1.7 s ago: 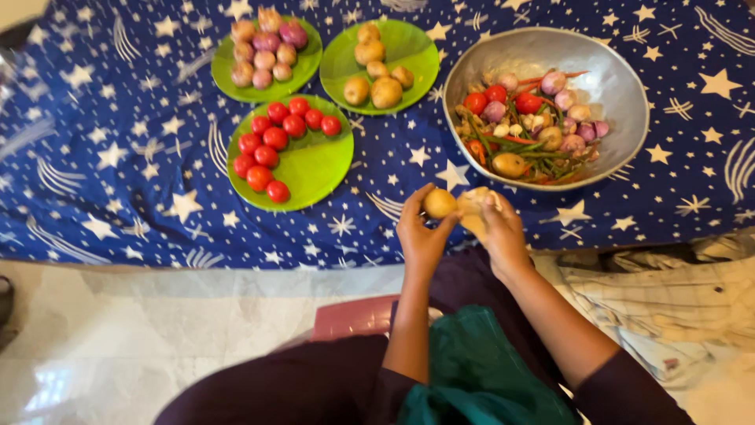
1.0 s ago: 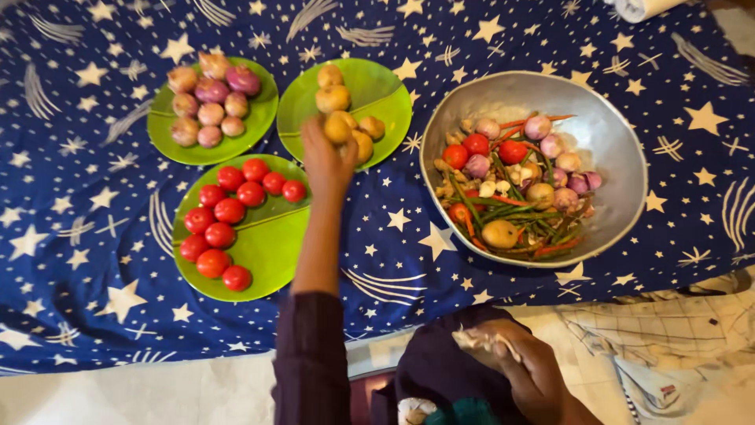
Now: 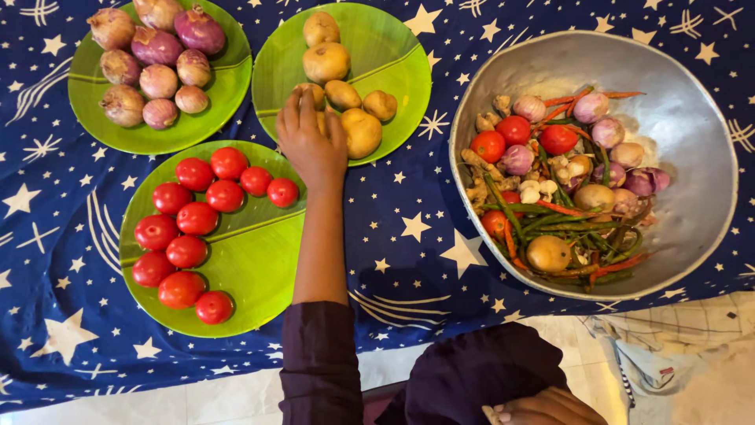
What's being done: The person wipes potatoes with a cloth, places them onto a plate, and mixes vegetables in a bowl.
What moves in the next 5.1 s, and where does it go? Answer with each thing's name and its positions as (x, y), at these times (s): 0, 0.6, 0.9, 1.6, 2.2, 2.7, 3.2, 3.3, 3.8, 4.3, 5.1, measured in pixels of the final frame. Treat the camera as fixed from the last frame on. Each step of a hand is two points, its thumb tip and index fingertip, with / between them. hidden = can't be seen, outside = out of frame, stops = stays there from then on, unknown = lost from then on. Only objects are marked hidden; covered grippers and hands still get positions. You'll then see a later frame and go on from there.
round yellow potato: (317, 124) hidden hidden (336, 152) stops
round yellow potato: (595, 199) (595, 199) (595, 199) (595, 199) (587, 196) (580, 193) (441, 290) (439, 298) (465, 305) (483, 320) (519, 347)
small beige cloth: (493, 414) (498, 410) (501, 387) (464, 394) (435, 409) (462, 390) (491, 370) (497, 366) (551, 343) (537, 348) (542, 311)
left hand: (329, 112)/(308, 87) (336, 119)/(331, 101) (328, 120)/(325, 104) (549, 263)/(554, 232) (613, 229)/(608, 208) (600, 204)/(583, 175) (419, 302)/(444, 287) (415, 307)/(442, 292) (447, 318)/(460, 297) (457, 318)/(478, 310) (520, 372)/(516, 326)
right hand: (510, 413)/(501, 392) (500, 396)/(491, 379) (507, 394)/(496, 376) (469, 402)/(457, 385) outside/(449, 415) (455, 420)/(450, 404) (478, 388)/(476, 376) (499, 363)/(489, 342) (533, 354)/(535, 327) (538, 350)/(526, 330) (547, 312)/(527, 297)

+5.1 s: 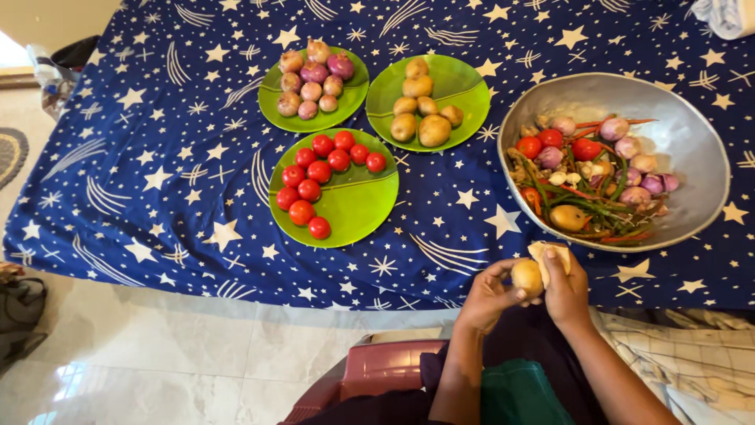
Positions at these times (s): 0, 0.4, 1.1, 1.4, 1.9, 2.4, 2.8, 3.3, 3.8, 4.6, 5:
round yellow potato: (527, 277) (516, 269) (514, 273) (524, 285) (523, 285) (503, 267) (486, 253) (504, 267) (501, 260) (517, 269) (518, 260)
small beige cloth: (550, 256) (542, 259) (536, 263) (542, 261) (551, 252) (522, 262) (505, 272) (524, 266) (526, 262) (535, 259) (532, 251)
left hand: (525, 291)/(526, 263) (518, 285)/(513, 254) (522, 292)/(504, 267) (528, 302)/(513, 278) (522, 301)/(511, 277) (507, 278)/(494, 259) (490, 263)/(480, 250) (508, 279)/(494, 261) (508, 270)/(496, 254) (522, 286)/(512, 262) (525, 276)/(511, 245)
right hand: (552, 252)/(540, 249) (543, 253)/(532, 251) (533, 257)/(527, 255) (542, 254)/(534, 253) (552, 250)/(564, 241) (519, 261)/(522, 251) (506, 276)/(498, 256) (522, 267)/(513, 251) (520, 262)/(511, 244) (532, 258)/(516, 246) (518, 261)/(518, 240)

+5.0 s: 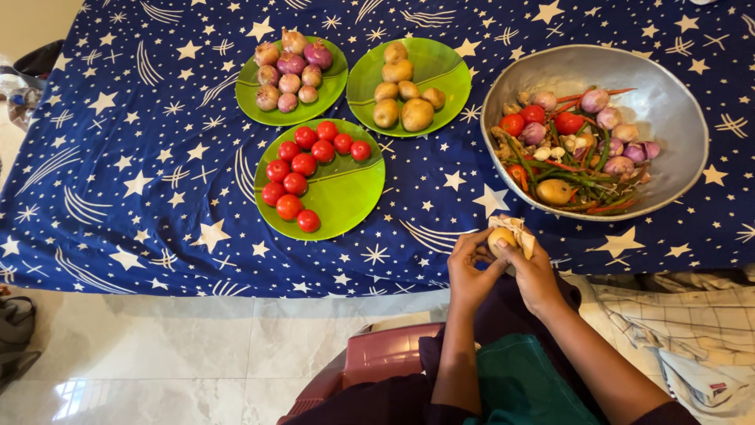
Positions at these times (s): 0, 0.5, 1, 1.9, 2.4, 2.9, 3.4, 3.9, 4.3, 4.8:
round yellow potato: (501, 241) (498, 242) (487, 242) (489, 243) (473, 235) (498, 251) (498, 241) (488, 241) (494, 243) (478, 235)
small beige cloth: (514, 231) (517, 239) (503, 241) (507, 246) (500, 255) (506, 245) (515, 252) (508, 247) stops
left hand: (509, 256)/(493, 227) (505, 262)/(490, 227) (504, 258)/(481, 227) (501, 259)/(483, 225) (486, 251)/(466, 221) (500, 255)/(496, 236) (505, 258)/(489, 227) (500, 255)/(480, 228) (506, 260)/(486, 229) (491, 249)/(466, 226)
right hand: (501, 242)/(500, 221) (506, 241)/(499, 222) (514, 250)/(498, 236) (511, 236)/(496, 221) (490, 253)/(484, 236) (506, 237)/(495, 227) (518, 233)/(507, 221) (499, 242)/(490, 229) (511, 233)/(496, 222) (497, 244)/(492, 225)

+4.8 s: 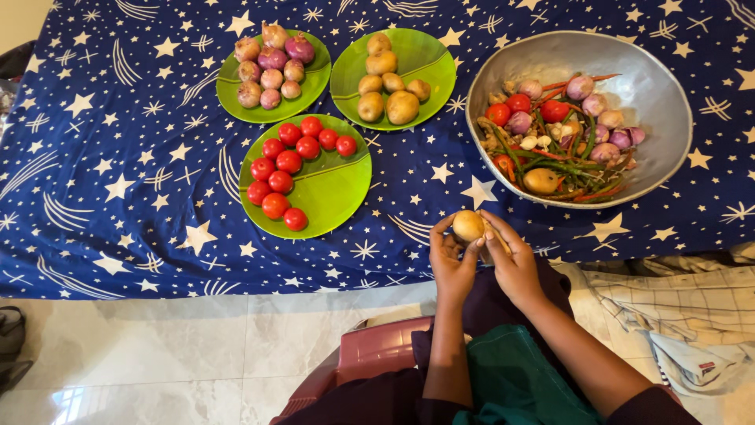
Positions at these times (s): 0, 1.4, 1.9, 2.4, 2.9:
left hand: (482, 239)/(456, 216) (492, 249)/(470, 217) (477, 244)/(465, 217) (492, 246)/(467, 219) (490, 248)/(470, 223)
right hand: (488, 234)/(481, 215) (500, 227)/(488, 213) (475, 246)/(469, 231) (486, 233)/(483, 214) (483, 236)/(481, 216)

